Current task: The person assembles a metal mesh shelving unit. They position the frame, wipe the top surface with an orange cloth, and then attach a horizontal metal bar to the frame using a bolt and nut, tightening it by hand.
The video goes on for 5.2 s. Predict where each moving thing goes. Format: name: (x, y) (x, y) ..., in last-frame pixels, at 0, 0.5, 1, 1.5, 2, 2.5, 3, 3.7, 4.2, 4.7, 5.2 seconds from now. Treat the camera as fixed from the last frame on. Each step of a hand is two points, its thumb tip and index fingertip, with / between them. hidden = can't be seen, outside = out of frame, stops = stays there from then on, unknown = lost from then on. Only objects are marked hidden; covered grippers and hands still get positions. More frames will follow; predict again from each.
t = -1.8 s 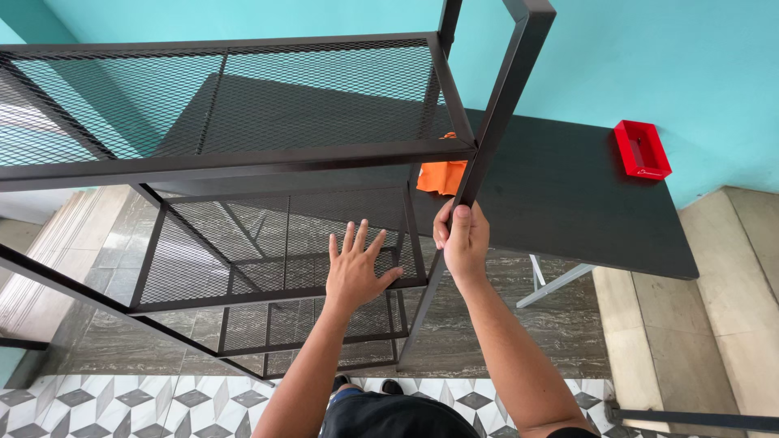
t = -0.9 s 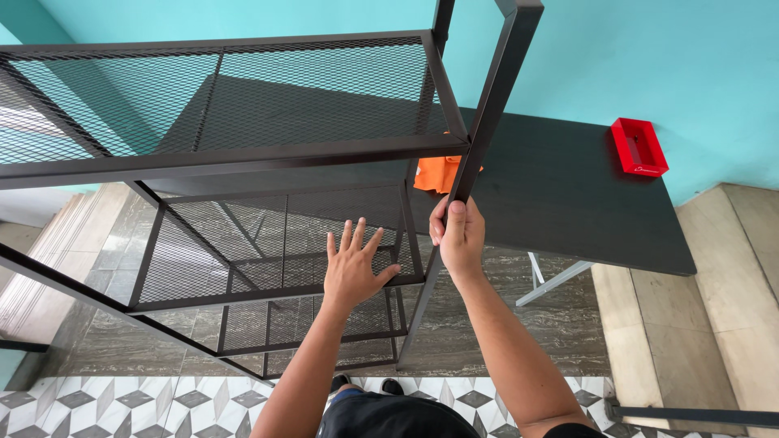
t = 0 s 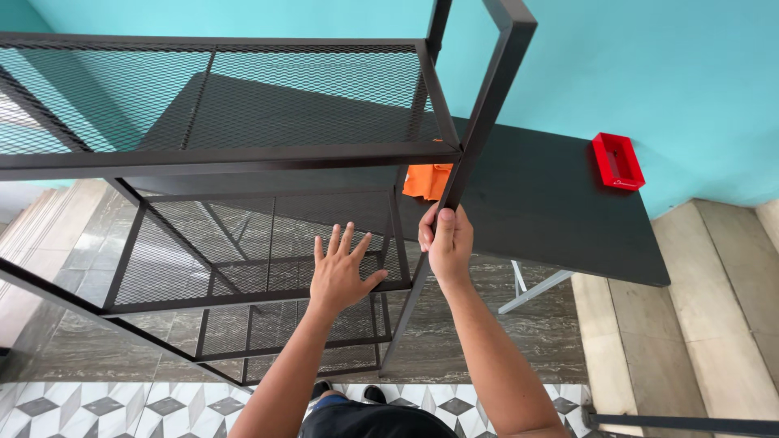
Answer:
black metal mesh shelving unit: (268, 243) (276, 242) (279, 248) (271, 260) (263, 272) (252, 278) (289, 237) (318, 243) (354, 245) (359, 229) (375, 219)
left hand: (388, 274)/(367, 233) (392, 277)/(371, 238) (395, 280)/(372, 242) (387, 301)/(381, 270) (221, 342)/(223, 324) (89, 318)/(91, 321) (122, 245)/(125, 257) (172, 256)/(173, 270) (216, 262)/(216, 278) (213, 250)/(213, 268) (227, 257)/(232, 272)
right hand: (449, 211)/(430, 224) (453, 214)/(436, 227) (460, 214)/(442, 226) (463, 214)/(446, 226) (450, 253)/(441, 256) (434, 279)/(427, 283) (446, 288)/(432, 290) (474, 303)/(446, 313) (509, 311)/(496, 305) (514, 307)/(498, 299) (521, 290)/(526, 297)

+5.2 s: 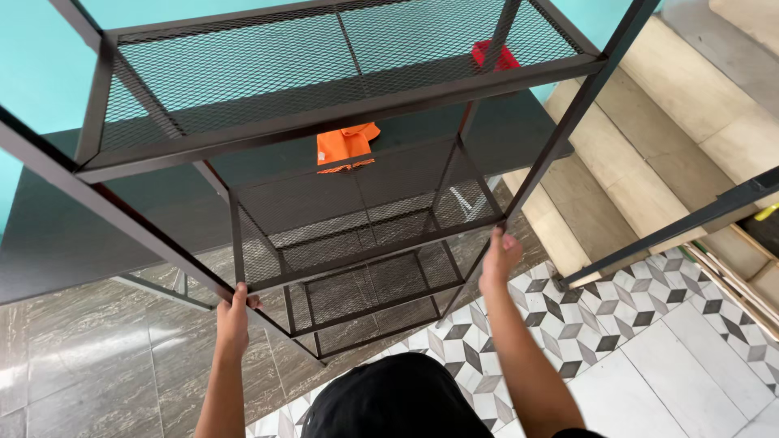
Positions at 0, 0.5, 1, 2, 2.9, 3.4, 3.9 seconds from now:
orange cloth: (346, 144) (346, 144) (346, 144) (355, 140) (380, 286) (312, 385) outside
left hand: (240, 286)/(248, 299) (262, 280)/(237, 280) (394, 285)/(382, 266) (371, 193)/(363, 192) (374, 286)/(369, 286) (333, 375)/(329, 337) (396, 410)/(401, 393)
right hand: (499, 229)/(504, 235) (417, 305)/(411, 292) (423, 224)/(420, 210) (392, 207)/(393, 181) (396, 292)/(395, 261) (380, 336)/(374, 332) (446, 363)/(441, 371)

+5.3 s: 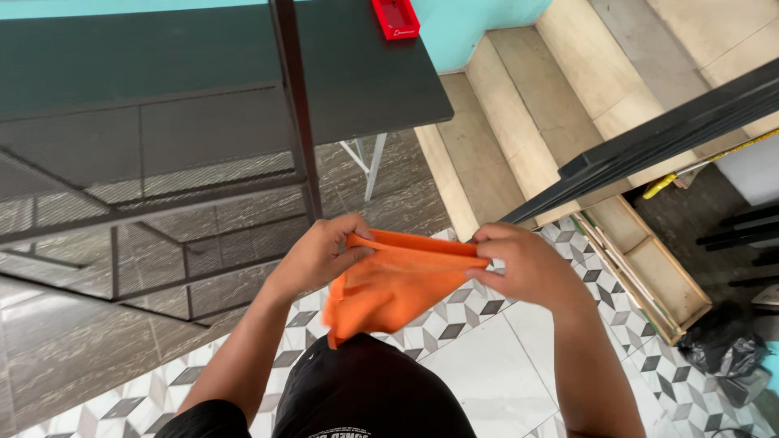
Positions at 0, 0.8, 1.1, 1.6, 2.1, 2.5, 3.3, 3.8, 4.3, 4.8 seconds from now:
orange cloth: (389, 282) (405, 87) (405, 65) (366, 111) outside (355, 98) (351, 99) (352, 91) (350, 86) (350, 80)
left hand: (369, 248)/(364, 233) (368, 55)/(364, 36) (363, 21)/(356, 2) (340, 109)/(340, 108) (308, 3)/outside (344, 106)/(340, 117) (331, 101)/(306, 81) (353, 86)/(340, 63) (352, 116)/(344, 90) (333, 82)/(326, 79)
right hand: (473, 278)/(480, 263) (448, 65)/(443, 51) (446, 25)/(440, 8) (389, 83)/(377, 81) (369, 1)/outside (387, 86)/(382, 93) (372, 78)/(373, 67) (355, 93)/(349, 67) (386, 98)/(378, 88) (373, 60)/(370, 59)

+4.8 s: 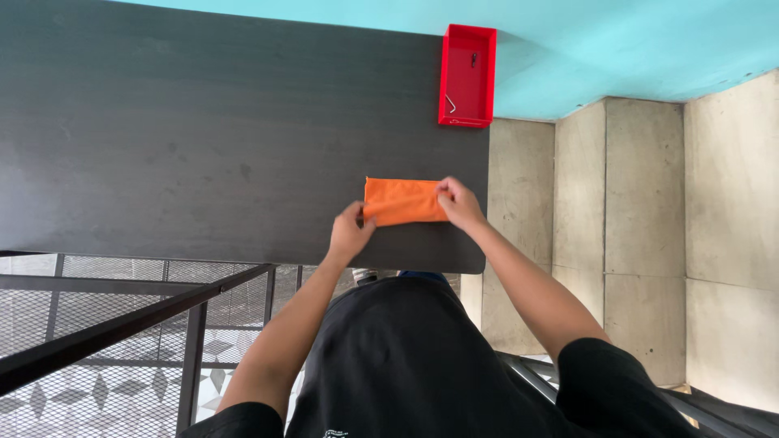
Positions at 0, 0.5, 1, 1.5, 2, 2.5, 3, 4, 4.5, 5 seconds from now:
orange cloth: (405, 202) (403, 204) (400, 206) (406, 194) (391, 158) (386, 160) (386, 160) (386, 160) (387, 160) (392, 145)
silver hex key: (452, 105) (452, 105) (452, 105) (452, 105) (452, 105) (452, 105) (452, 105) (439, 164) hidden hidden
left hand: (375, 218)/(370, 207) (376, 202)/(360, 179) (377, 232)/(360, 192) (367, 234)/(334, 200) (366, 242)/(329, 206) (357, 246)/(321, 213) (356, 242)/(320, 209) (357, 236)/(322, 199) stops
right hand: (441, 197)/(439, 192) (437, 201)/(443, 178) (409, 235)/(412, 201) (389, 238)/(389, 200) (380, 206)/(377, 168) (444, 78)/(443, 64) (434, 100)/(434, 105) (436, 176)/(431, 162) (407, 162)/(417, 163) (401, 143)/(416, 139)

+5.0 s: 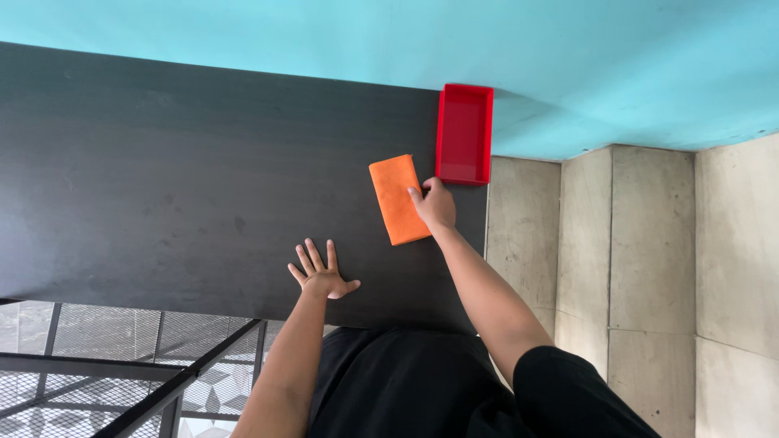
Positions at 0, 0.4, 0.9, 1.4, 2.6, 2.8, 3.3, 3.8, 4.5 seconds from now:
orange cloth: (400, 198) (396, 183) (413, 118) (409, 92) stops
silver hex key: hidden hidden hidden (448, 131) (422, 159) (422, 159) hidden hidden hidden
small black screws: hidden hidden hidden (447, 135) (426, 153) (426, 153) hidden hidden hidden
left hand: (361, 282)/(328, 242) (362, 279)/(328, 239) (360, 277)/(327, 239) (362, 277)/(327, 240) (337, 300)/(333, 282) (297, 366)/(302, 370) outside outside outside
right hand: (411, 190)/(425, 187) (384, 210)/(387, 180) (399, 144)/(406, 112) (451, 106)/(449, 100) (375, 241)/(359, 235) (304, 338)/(291, 332) outside (107, 416)/(107, 423) (162, 352)/(164, 362)

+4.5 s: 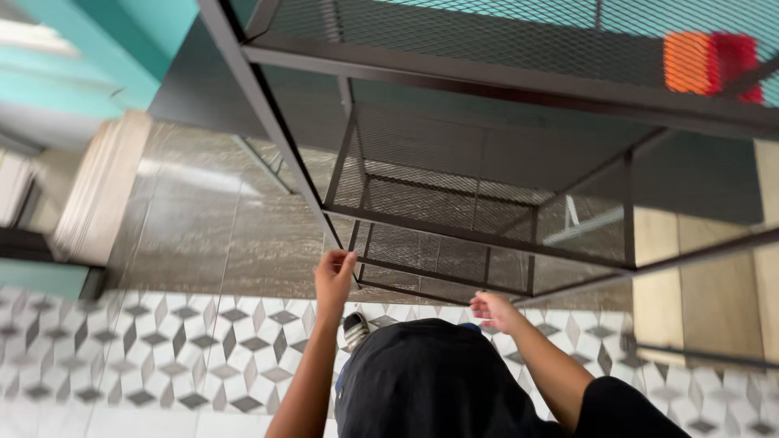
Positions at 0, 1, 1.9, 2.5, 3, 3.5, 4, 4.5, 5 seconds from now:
black metal mesh shelving unit: (475, 170) (476, 204) (479, 183) (366, 178) (329, 135) (357, 62) (350, 8) (364, 22) (403, 5)
left hand: (353, 256)/(347, 256) (341, 223)/(336, 235) (341, 213)/(340, 223) (255, 227)/(260, 247) (305, 236)/(306, 251) (348, 188)/(346, 199) (367, 167)/(366, 176) (387, 207)/(386, 192) (390, 162)/(393, 159)
right hand: (471, 287)/(466, 298) (561, 276)/(563, 282) (571, 261)/(566, 280) (509, 204)/(515, 223) (382, 45)/(395, 37) outside outside outside outside

